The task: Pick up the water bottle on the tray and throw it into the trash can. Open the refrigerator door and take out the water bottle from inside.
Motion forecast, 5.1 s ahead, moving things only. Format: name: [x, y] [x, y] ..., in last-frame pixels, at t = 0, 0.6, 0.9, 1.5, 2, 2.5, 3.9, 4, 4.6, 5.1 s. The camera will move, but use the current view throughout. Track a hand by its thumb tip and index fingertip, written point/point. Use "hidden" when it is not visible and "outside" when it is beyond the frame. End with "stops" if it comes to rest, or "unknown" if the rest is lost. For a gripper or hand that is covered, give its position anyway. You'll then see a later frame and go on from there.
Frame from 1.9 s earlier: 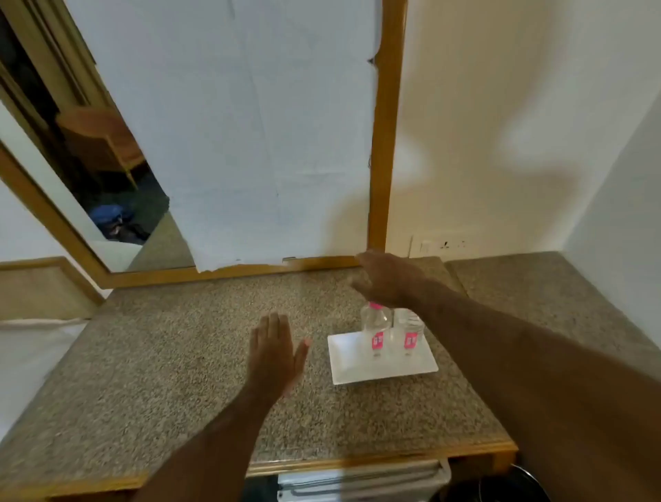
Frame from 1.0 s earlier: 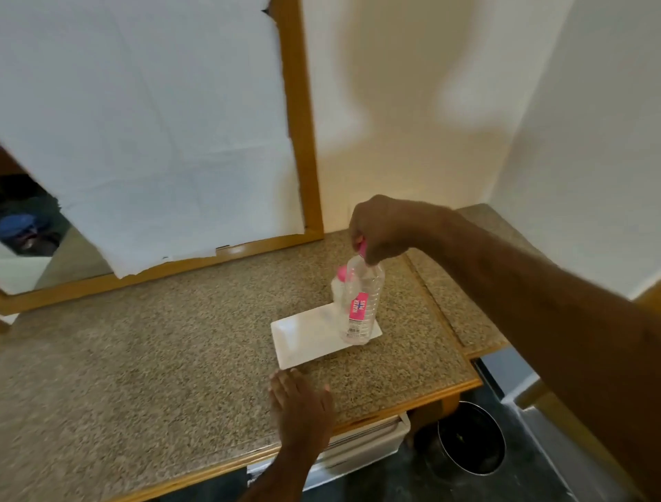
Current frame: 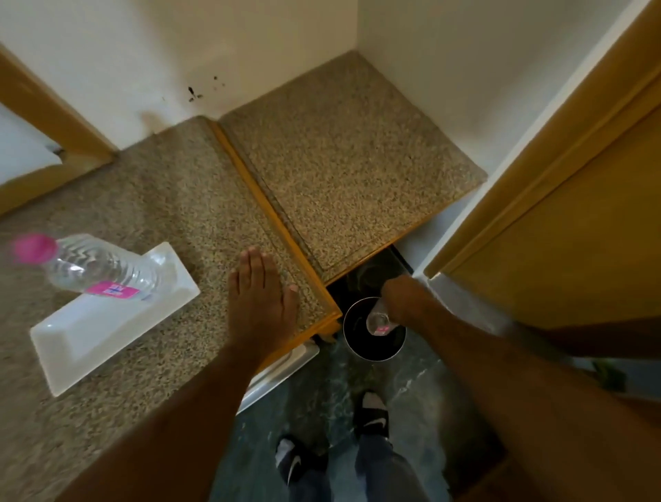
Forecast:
clear water bottle with pink cap and label: [380, 321] [356, 337] hidden hidden hidden hidden hidden hidden hidden hidden
white mini refrigerator door: [279, 376] [279, 376] [279, 376] [263, 377] [264, 377] [290, 408] [312, 435] [313, 436] [321, 439] [321, 439]
left hand: [290, 286]/[266, 257] [287, 286]/[263, 257] [268, 329]/[251, 299] [178, 461]/[165, 441] [187, 457]/[172, 437] outside [295, 411]/[290, 388] [295, 411]/[290, 387] [292, 403]/[290, 381] [282, 393]/[284, 383]
right hand: [392, 309]/[392, 304] [367, 341]/[368, 336] [374, 399]/[372, 391] [229, 426]/[231, 405] [223, 423]/[226, 398] [253, 453]/[258, 434] [288, 423]/[285, 410] [285, 415]/[282, 404] [299, 418]/[300, 411] [296, 409]/[299, 404]

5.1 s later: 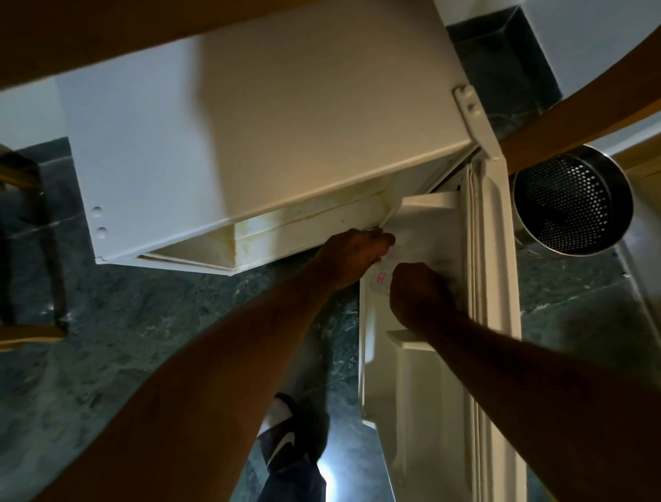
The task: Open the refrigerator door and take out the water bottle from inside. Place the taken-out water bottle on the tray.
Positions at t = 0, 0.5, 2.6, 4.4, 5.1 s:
white mini refrigerator door: [446, 352] [446, 352] [422, 342] [300, 251] hidden
clear water bottle with pink cap and label: [386, 249] [325, 291] outside outside hidden
clear water bottle with pink cap and label: [383, 278] [378, 298] outside [272, 300] hidden
left hand: [378, 259]/[384, 245] [322, 300]/[322, 280] [194, 458]/[194, 436] [79, 410]/[67, 399] unknown
right hand: [394, 292]/[400, 286] [391, 311]/[393, 297] outside [266, 296]/[271, 290] unknown

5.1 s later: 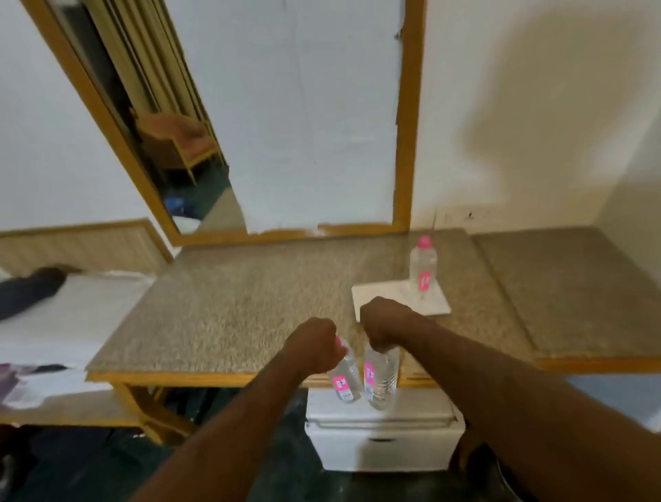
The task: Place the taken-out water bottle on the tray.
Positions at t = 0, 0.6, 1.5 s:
clear water bottle with pink cap and label: [345, 375] [357, 265] [371, 275]
clear water bottle with pink cap and label: [380, 373] [387, 253] [396, 274]
left hand: [347, 339]/[330, 339] [362, 238]/[349, 237] [379, 252]/[372, 247]
right hand: [388, 334]/[386, 331] [389, 220]/[385, 219] [399, 252]/[391, 250]

